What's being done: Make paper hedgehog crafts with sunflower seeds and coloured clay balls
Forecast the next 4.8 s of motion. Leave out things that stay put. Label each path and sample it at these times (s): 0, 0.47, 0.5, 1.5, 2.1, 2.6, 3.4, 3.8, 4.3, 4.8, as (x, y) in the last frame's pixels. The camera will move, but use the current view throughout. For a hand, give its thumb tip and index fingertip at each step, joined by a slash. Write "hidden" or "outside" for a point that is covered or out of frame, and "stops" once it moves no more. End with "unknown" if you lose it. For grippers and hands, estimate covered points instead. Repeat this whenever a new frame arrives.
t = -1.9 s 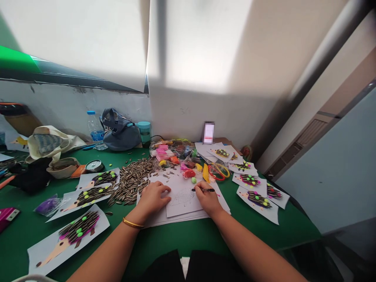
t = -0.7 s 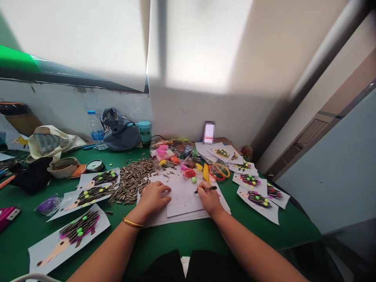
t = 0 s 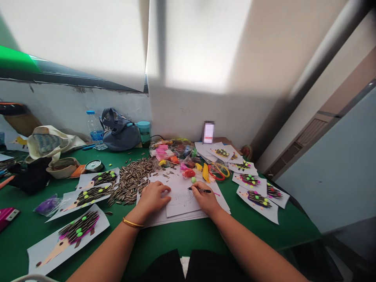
left hand: (169, 197)/(170, 191) (169, 197)/(170, 191) (169, 197)/(170, 191) (169, 197)/(170, 191) (169, 197)/(170, 191) (169, 197)/(170, 191) (168, 196)/(170, 190) (167, 192)/(169, 190) (163, 188)/(164, 188) (159, 184)/(160, 185)
right hand: (194, 187)/(192, 190) (202, 186)/(199, 189) (202, 186)/(199, 190) (202, 188)/(200, 192) (202, 188)/(200, 192) (203, 187)/(201, 191) (200, 183)/(199, 188) (196, 186)/(194, 187) (196, 186)/(195, 190) (198, 185)/(197, 190)

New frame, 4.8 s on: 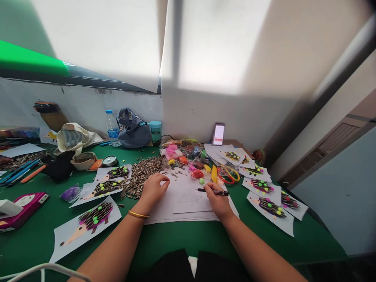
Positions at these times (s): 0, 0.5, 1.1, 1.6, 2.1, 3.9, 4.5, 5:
black pen: (213, 192) (211, 192) (212, 194) (201, 194) (217, 189) (225, 197) stops
yellow utility knife: (214, 174) (214, 174) (214, 174) (214, 174) (214, 174) (222, 167) (220, 173) (220, 173)
small plastic bag of peach clay: hidden hidden hidden hidden hidden (232, 175) (226, 175) (191, 176)
left hand: (168, 182)/(169, 182) (169, 183)/(170, 184) (184, 192)/(185, 194) (176, 189)/(178, 190) (177, 196)/(181, 191) (178, 198)/(180, 196) (184, 194)/(186, 190) (190, 172)/(189, 178)
right hand: (206, 185)/(205, 190) (204, 186)/(202, 190) (202, 191)/(198, 185) (192, 215)/(196, 180) (224, 191)/(219, 189) (235, 173)/(235, 177) (227, 177)/(228, 178) (194, 183)/(196, 173)

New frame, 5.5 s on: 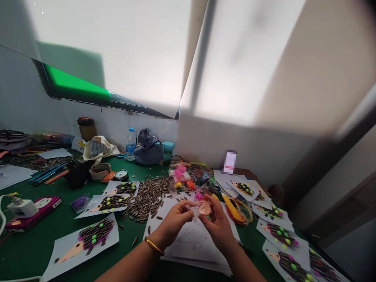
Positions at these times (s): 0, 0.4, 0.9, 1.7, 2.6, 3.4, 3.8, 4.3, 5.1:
small plastic bag of peach clay: (202, 208) (195, 206) (193, 209) (189, 213) (192, 214) (191, 217) (193, 215) (193, 215) (198, 219)
left hand: (196, 213)/(196, 208) (192, 211)/(189, 214) (187, 214)/(188, 215) (191, 209)/(188, 207) (192, 207)/(189, 211) (192, 211)/(190, 212) (192, 211)/(192, 213) (193, 214)/(193, 213) (198, 223)/(198, 219)
right hand: (202, 213)/(205, 195) (191, 223)/(198, 213) (196, 221)/(193, 221) (192, 223)/(192, 225) (199, 215)/(197, 205) (197, 217)/(196, 216) (201, 215)/(201, 212) (195, 224)/(192, 224) (201, 221)/(202, 219)

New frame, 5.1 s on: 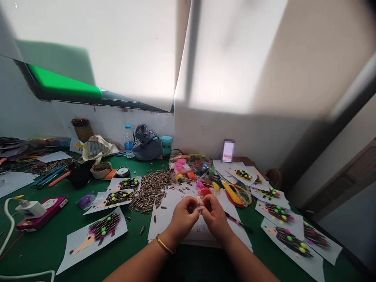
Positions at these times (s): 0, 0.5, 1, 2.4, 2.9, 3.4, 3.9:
yellow utility knife: (232, 194) (232, 194) (232, 194) (214, 191) (206, 198) (203, 210) (204, 204)
small plastic bag of peach clay: (199, 205) (197, 203) (183, 195) (184, 195) (179, 191) (173, 185) (179, 186)
left hand: (200, 209)/(199, 205) (196, 200)/(195, 196) (187, 190)/(186, 196) (184, 188)/(182, 191) (186, 191)/(177, 185) (178, 185)/(173, 183) (189, 194)/(184, 188)
right hand: (202, 207)/(203, 205) (203, 202)/(197, 202) (216, 195)/(211, 193) (215, 196)/(212, 199) (211, 203)/(206, 196) (206, 216)/(201, 203) (206, 210)/(203, 198)

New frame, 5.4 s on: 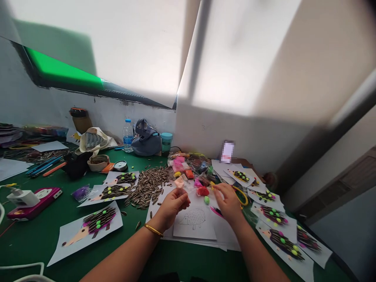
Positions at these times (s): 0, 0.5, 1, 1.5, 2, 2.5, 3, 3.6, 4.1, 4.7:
yellow utility knife: (219, 189) (231, 196) stops
small plastic bag of peach clay: (181, 184) (196, 191) (192, 203) (191, 195) (193, 196) (193, 195) (194, 198) (194, 196) stops
left hand: (190, 194)/(186, 197) (191, 200)/(183, 190) (190, 201)/(192, 202) (183, 193)/(184, 197) (191, 202)/(191, 201) (185, 191)/(184, 194) (191, 199)/(189, 195) (188, 202)/(196, 195) (184, 198)/(192, 193) (186, 196)/(189, 189)
right hand: (216, 191)/(212, 187) (198, 196)/(198, 202) (196, 204)/(195, 206) (202, 197)/(202, 204) (197, 202)/(194, 199) (203, 194)/(202, 198) (201, 196)/(198, 197) (201, 195)/(198, 198) (200, 196)/(198, 200) (202, 196)/(202, 197)

